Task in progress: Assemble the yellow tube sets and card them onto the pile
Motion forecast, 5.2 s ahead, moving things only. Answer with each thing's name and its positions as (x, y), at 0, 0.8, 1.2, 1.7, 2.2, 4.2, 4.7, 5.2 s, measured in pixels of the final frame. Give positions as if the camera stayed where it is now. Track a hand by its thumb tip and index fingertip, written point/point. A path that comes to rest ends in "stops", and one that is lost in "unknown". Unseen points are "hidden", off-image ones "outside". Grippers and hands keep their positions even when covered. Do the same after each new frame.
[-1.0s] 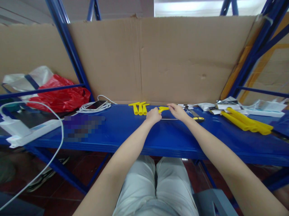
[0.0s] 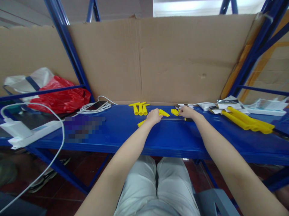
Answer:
black and yellow screwdriver: (180, 119) (179, 119) (183, 120) (188, 120) stops
left hand: (162, 116)/(159, 113) (162, 117)/(160, 114) (163, 117)/(160, 114) (163, 117)/(162, 114) (164, 118)/(162, 114) (167, 118)/(165, 115) stops
right hand: (180, 113)/(180, 115) (186, 118)/(185, 120) (191, 119)/(191, 120) (197, 116)/(194, 118) (192, 113)/(190, 112) (190, 111)/(194, 111) unknown

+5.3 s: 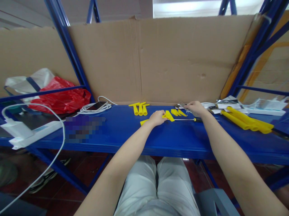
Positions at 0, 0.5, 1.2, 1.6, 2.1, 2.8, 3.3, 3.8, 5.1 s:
metal scraper blade: (183, 106) (167, 110) (167, 109) (168, 110) (168, 109) (169, 111) (170, 112) stops
yellow plastic clamp plate: (182, 113) (182, 113) (182, 113) (182, 113) (182, 113) (182, 113) (182, 113) (182, 113) (184, 106)
left hand: (167, 119)/(165, 115) (165, 116)/(163, 112) (165, 116)/(164, 112) (165, 116)/(164, 110) (164, 114)/(168, 109) (165, 115)/(169, 110) (166, 115)/(170, 111) (167, 116)/(171, 112) (167, 117)/(169, 109)
right hand: (184, 106)/(186, 109) (169, 113)/(172, 115) (169, 114)/(171, 115) (168, 114)/(171, 115) (167, 113)/(171, 114) (190, 107)/(188, 109) (186, 112)/(186, 113) (184, 114)/(184, 115) (184, 101)/(181, 103)

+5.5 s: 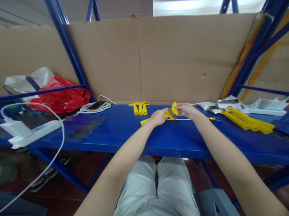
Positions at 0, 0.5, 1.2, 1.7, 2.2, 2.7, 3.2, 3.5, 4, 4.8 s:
yellow plastic clamp plate: (175, 109) (172, 111) (172, 113) (171, 113) (172, 114) (172, 114) (172, 116) (173, 116) stops
right hand: (173, 108)/(174, 107) (167, 108)/(175, 111) (166, 109)/(173, 113) (166, 110)/(174, 112) (185, 106)/(184, 106) (189, 115)/(187, 115) (184, 113)/(185, 114) (173, 110)/(173, 111) (172, 112)/(172, 113) (171, 112)/(171, 113)

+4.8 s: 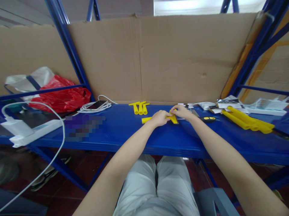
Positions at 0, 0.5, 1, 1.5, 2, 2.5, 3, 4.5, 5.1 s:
yellow T-shaped scraper handle: (158, 118) (158, 119) (158, 118) (158, 118) (155, 118) (154, 118) (151, 109) (155, 122) (155, 122)
yellow plastic clamp plate: (174, 118) (174, 118) (174, 117) (174, 117) (170, 112) (169, 113) (158, 101) (164, 108) (164, 109)
left hand: (169, 119)/(172, 116) (169, 119)/(173, 116) (169, 119)/(173, 116) (169, 119)/(173, 115) (166, 115)/(169, 111) (163, 116)/(166, 109) (155, 107)/(156, 100) (164, 115)/(163, 113) (164, 115)/(163, 113)
right hand: (171, 111)/(171, 113) (171, 112)/(171, 113) (172, 112)/(172, 112) (171, 110)/(172, 109) (168, 113)/(166, 110) (167, 114)/(168, 107) (189, 107)/(187, 104) (189, 113)/(188, 113) (188, 113)/(185, 112)

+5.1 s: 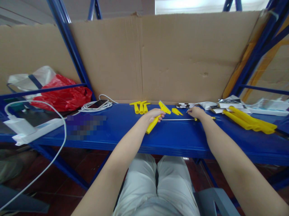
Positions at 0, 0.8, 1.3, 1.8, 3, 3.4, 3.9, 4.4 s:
right hand: (189, 113)/(186, 112) (186, 112)/(186, 111) (185, 113)/(186, 110) (186, 113)/(185, 112) (169, 112)/(170, 109) (168, 112)/(170, 109) (169, 111)/(170, 107) (169, 110)/(169, 106)

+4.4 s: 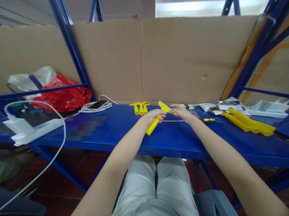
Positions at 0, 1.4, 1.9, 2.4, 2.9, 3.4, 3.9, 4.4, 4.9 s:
yellow T-shaped scraper handle: (156, 122) (154, 121) (153, 121) (151, 121) stops
black and yellow screwdriver: (186, 121) (186, 121) (187, 120) (185, 118) (188, 106) stops
yellow plastic clamp plate: (165, 107) (161, 108) (160, 108) (156, 109) stops
left hand: (167, 114)/(166, 112) (162, 112)/(161, 111) (161, 113)/(160, 112) (158, 113)/(158, 112) stops
right hand: (169, 111)/(169, 107) (187, 108)/(188, 107) (197, 118)/(200, 117) (200, 120)/(202, 115) (201, 98)/(207, 101) (208, 96)/(213, 98) stops

